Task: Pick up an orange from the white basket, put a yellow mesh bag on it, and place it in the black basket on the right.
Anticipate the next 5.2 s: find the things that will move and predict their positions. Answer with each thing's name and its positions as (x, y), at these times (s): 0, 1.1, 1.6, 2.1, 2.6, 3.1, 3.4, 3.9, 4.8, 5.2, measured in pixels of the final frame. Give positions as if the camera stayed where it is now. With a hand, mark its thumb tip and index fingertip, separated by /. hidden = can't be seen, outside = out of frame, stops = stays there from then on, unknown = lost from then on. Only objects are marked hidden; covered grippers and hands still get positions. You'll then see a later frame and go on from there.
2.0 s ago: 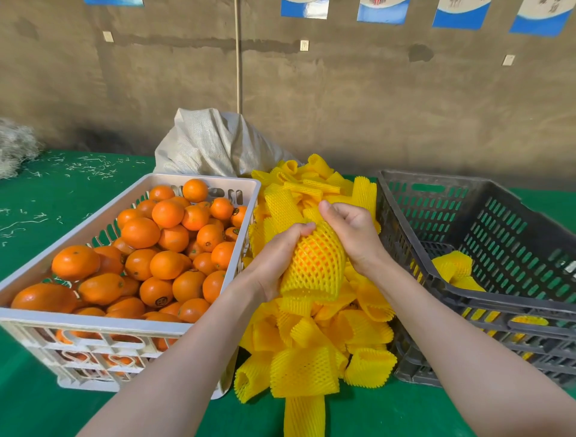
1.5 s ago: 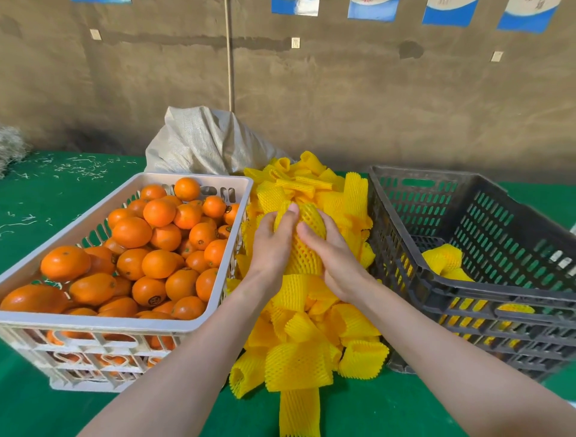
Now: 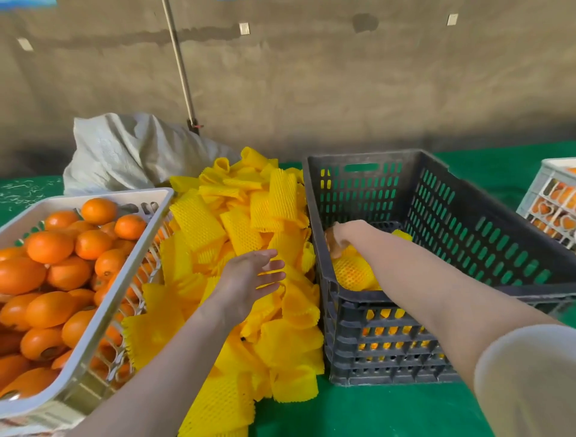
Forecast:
orange: (51, 309) (51, 309) (51, 309) (55, 287) (58, 263) (119, 250) (154, 257) (166, 260) (191, 265) (198, 280)
yellow mesh sleeve: (283, 195) (259, 185) (136, 282) (87, 293) (89, 295) (148, 318) (177, 319) (207, 276) (198, 265) (203, 281)
left hand: (268, 254)/(278, 253) (158, 254)/(168, 252) (156, 276)/(147, 265) (65, 272)/(75, 265) (75, 280)/(76, 242) (119, 252)/(153, 235) (158, 252)/(167, 240) (157, 247)/(179, 226) (136, 230)/(141, 276) (153, 243)/(166, 281)
right hand: (329, 249)/(330, 235) (255, 197)/(258, 198) (143, 295)/(132, 231) (69, 270)/(89, 243) (75, 263)/(96, 241) (121, 269)/(123, 275) (151, 267)/(143, 275) (204, 230)/(202, 243) (231, 238)/(209, 254) (211, 240)/(195, 250)

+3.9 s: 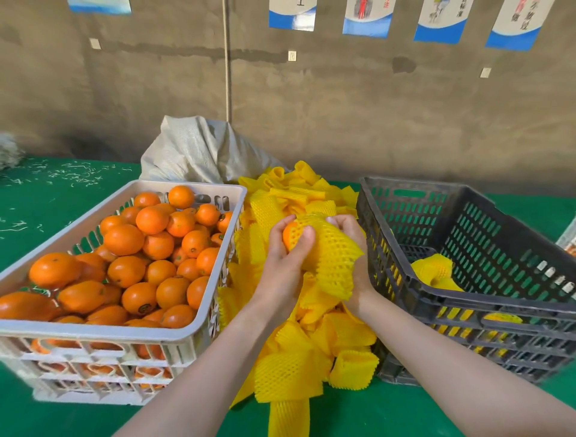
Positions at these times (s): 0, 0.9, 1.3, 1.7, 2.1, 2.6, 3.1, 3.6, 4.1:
orange: (301, 237) (312, 245) (311, 259) (311, 264) (311, 255) (319, 262) (329, 244) (404, 203) hidden
yellow mesh sleeve: (329, 254) (317, 246) (316, 260) (314, 260) (311, 258) (321, 263) (333, 243) (411, 201) (395, 239)
left hand: (312, 223)/(300, 214) (274, 211)/(278, 246) (280, 224)/(285, 255) (291, 228)/(290, 254) (306, 224)/(326, 241) (317, 231)/(332, 241) (302, 218)/(318, 218) (352, 233)/(368, 234) (326, 244)/(335, 243)
right hand: (326, 219)/(325, 229) (336, 230)/(318, 240) (321, 229)/(303, 236) (319, 231)/(312, 240) (325, 220)/(325, 239) (323, 217)/(321, 236) (312, 248)/(324, 223) (381, 202)/(402, 181) (390, 265)/(387, 249)

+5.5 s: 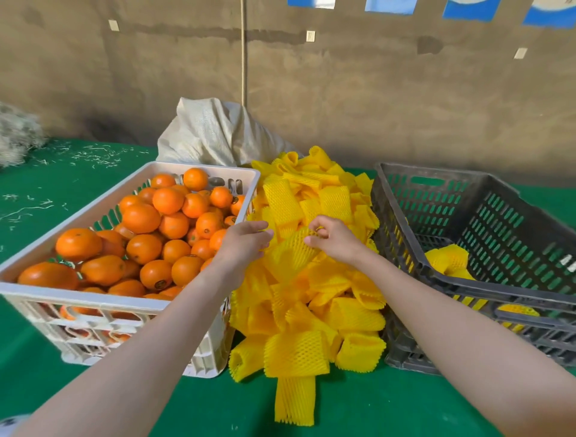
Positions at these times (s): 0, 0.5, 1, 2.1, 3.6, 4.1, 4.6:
orange: (210, 268) (210, 268) hidden (267, 220) (306, 248) (317, 240) (317, 236)
yellow mesh sleeve: (292, 252) (279, 233) (212, 225) (309, 251) (305, 250) (317, 246) (319, 238)
left hand: (272, 230)/(267, 224) (270, 231)/(261, 222) (210, 253)/(211, 235) (278, 217)/(278, 199) (274, 213)/(287, 247) (278, 198)/(288, 232) (299, 203)/(326, 223)
right hand: (304, 239)/(308, 232) (273, 205)/(282, 202) (193, 185)/(196, 189) (268, 242)/(278, 231) (333, 221)/(316, 230) (333, 230)/(314, 228) (354, 207)/(345, 229)

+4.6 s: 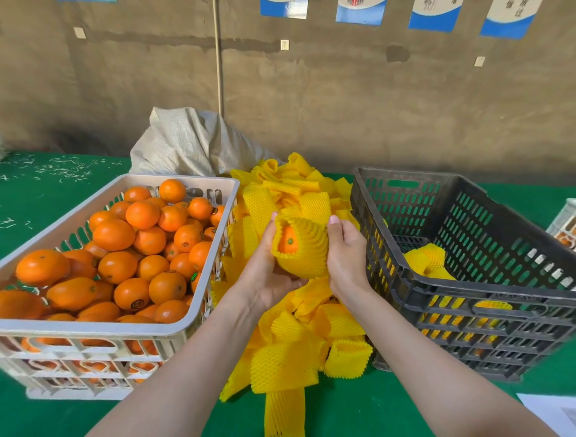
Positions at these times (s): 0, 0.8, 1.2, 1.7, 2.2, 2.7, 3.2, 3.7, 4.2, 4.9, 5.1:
orange: (298, 245) (306, 246) (342, 219) (450, 256) (447, 282) hidden hidden hidden hidden hidden hidden
yellow mesh sleeve: (301, 246) (306, 244) (340, 222) (443, 253) (442, 282) stops
bunch of yellow mesh sleeves: (288, 196) (288, 196) (288, 196) (288, 196) (288, 196) (288, 196) (288, 196) (282, 200) (285, 221) (300, 236) (289, 272)
left hand: (279, 213)/(307, 231) (282, 215)/(301, 228) (297, 215)/(327, 225) (334, 244)/(342, 249) (314, 249)/(322, 250) (277, 239)/(284, 240) (258, 215)/(255, 216) (275, 195)/(255, 182) (283, 233)/(270, 221) (283, 285)/(268, 247) (276, 289)/(261, 237)
right hand: (334, 214)/(326, 236) (286, 264)/(301, 221) (321, 236)/(341, 193) (432, 264)/(428, 231) (429, 293)/(431, 269) (405, 191)/(401, 193) (292, 197)/(296, 181) (284, 212)/(301, 184) (291, 241)/(296, 222) (312, 285)/(312, 238) (312, 282)/(308, 238)

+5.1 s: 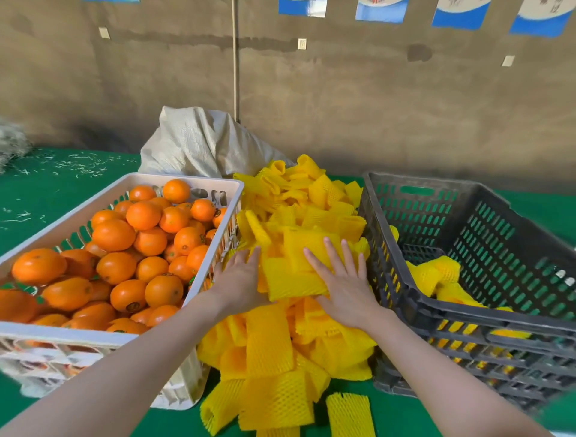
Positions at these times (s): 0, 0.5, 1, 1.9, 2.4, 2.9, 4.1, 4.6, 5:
orange: (164, 292) (164, 292) (164, 292) (164, 292) (164, 292) (169, 272) (280, 240) (297, 253) (301, 260)
yellow mesh sleeve: (293, 278) (309, 253) (325, 227) (240, 264) (190, 230) (206, 258) (305, 267) (301, 262) (302, 262)
left hand: (273, 300)/(261, 244) (264, 285)/(260, 235) (266, 240)/(264, 230) (235, 207)/(219, 236) unknown
right hand: (312, 295)/(308, 248) (328, 264)/(319, 235) (330, 233)/(336, 229) (241, 234)/(248, 228) (191, 215)/(178, 209) (217, 232)/(198, 227) (290, 247)/(278, 238) (320, 234)/(313, 232) (328, 224)/(316, 247)

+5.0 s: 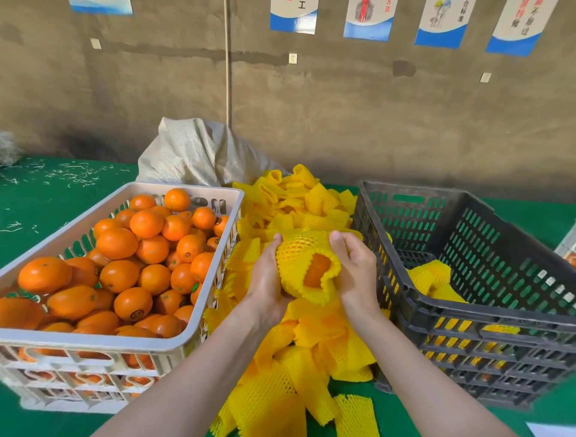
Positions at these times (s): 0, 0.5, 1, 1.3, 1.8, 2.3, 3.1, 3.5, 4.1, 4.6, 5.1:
orange: (307, 263) (316, 265) (321, 268) (321, 275) (321, 265) (318, 256) (446, 226) (461, 285) (446, 285) stops
yellow mesh sleeve: (308, 265) (321, 266) (322, 265) (322, 270) (322, 261) (319, 254) (446, 226) (461, 284) (448, 285) stops
yellow mesh sleeve: hidden hidden hidden hidden hidden hidden hidden hidden (307, 290) (307, 290) (306, 256)
left hand: (283, 233)/(297, 238) (283, 222)/(278, 259) (293, 224)/(289, 260) (299, 222)/(299, 258) (322, 239)/(326, 245) (311, 226)/(306, 223) (363, 237)/(371, 236) (368, 236)/(375, 236) (306, 229)/(313, 226) (277, 243)/(285, 237) (291, 249)/(286, 231)
right hand: (333, 228)/(322, 251) (337, 241)/(318, 249) (331, 233)/(311, 235) (331, 234)/(317, 244) (336, 227)/(335, 248) (323, 240)/(315, 230) (421, 226)/(447, 206) (461, 298)/(444, 267) (422, 247)/(424, 222) (318, 304)/(299, 260) (313, 254)/(305, 237)

